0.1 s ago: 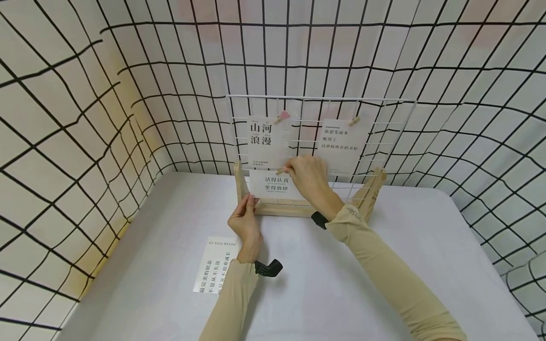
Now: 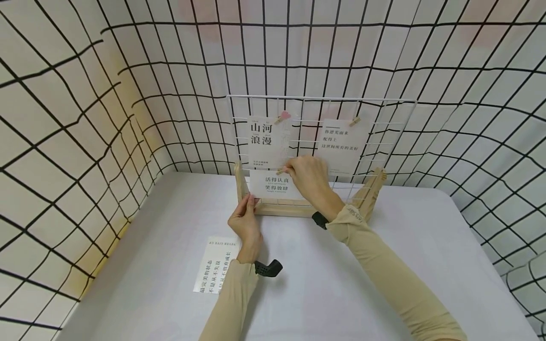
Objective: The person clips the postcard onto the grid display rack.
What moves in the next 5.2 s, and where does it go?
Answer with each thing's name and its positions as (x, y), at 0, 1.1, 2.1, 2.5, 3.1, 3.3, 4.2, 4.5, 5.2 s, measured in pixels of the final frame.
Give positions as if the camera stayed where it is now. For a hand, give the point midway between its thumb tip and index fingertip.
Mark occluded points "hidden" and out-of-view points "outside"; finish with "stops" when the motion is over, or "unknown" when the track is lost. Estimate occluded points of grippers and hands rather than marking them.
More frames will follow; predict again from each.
white postcard with three lines of text: (216, 265) (216, 265) (216, 265) (216, 265) (217, 266) (218, 267) (217, 270) (227, 269) (266, 256)
wooden clip with yellow decoration: hidden hidden (405, 273) (405, 273) (405, 275) (405, 275) (400, 271) (402, 267) (396, 243)
left hand: (255, 194) (232, 224) (229, 248) (229, 248) (228, 249) (227, 248) (214, 246) (218, 250) (250, 245)
right hand: (287, 169) (356, 224) (406, 277) (406, 277) (408, 280) (409, 280) (404, 276) (403, 269) (396, 248)

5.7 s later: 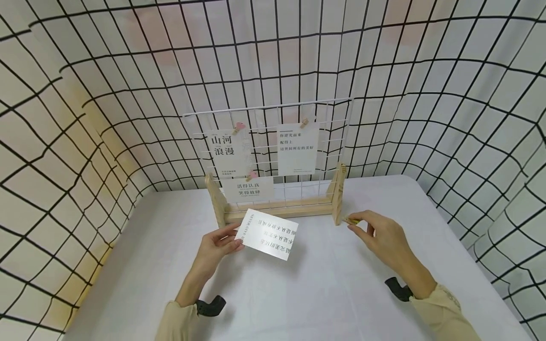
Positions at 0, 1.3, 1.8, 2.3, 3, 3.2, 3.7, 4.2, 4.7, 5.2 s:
white postcard with three lines of text: (267, 234) (287, 235) (286, 237) (285, 234) (273, 235) (272, 236) (272, 237) (272, 227) (277, 229) (283, 219)
wooden clip with yellow decoration: (351, 221) (350, 220) (348, 223) (347, 225) (349, 229) stops
left hand: (245, 233) (267, 214) (267, 214) (268, 215) (264, 216) (264, 219) (267, 220) stops

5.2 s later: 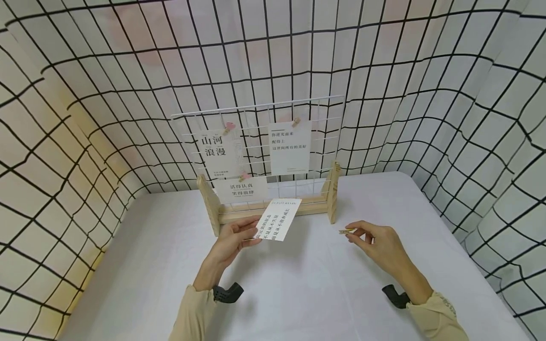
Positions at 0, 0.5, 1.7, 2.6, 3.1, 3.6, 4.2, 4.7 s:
white postcard with three lines of text: (277, 220) (287, 214) (290, 221) (295, 196) (296, 193) (302, 193) (297, 187) (296, 185)
wooden clip with yellow decoration: (346, 231) (349, 228) (354, 228) (349, 231) (348, 231) (348, 232) (347, 219) (332, 184)
left hand: (263, 224) (267, 216) (268, 215) (272, 189) (273, 184) (276, 184) (275, 178) (277, 175)
right hand: (351, 232) (352, 228) (355, 229) (352, 231) (351, 231) (352, 233) (352, 218) (336, 186)

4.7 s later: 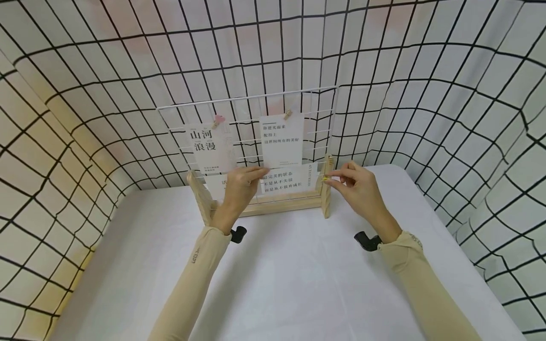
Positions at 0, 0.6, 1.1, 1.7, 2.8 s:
wooden clip with yellow decoration: (325, 179) (317, 165) (315, 162) stops
right hand: (329, 181) (321, 165) (319, 161) stops

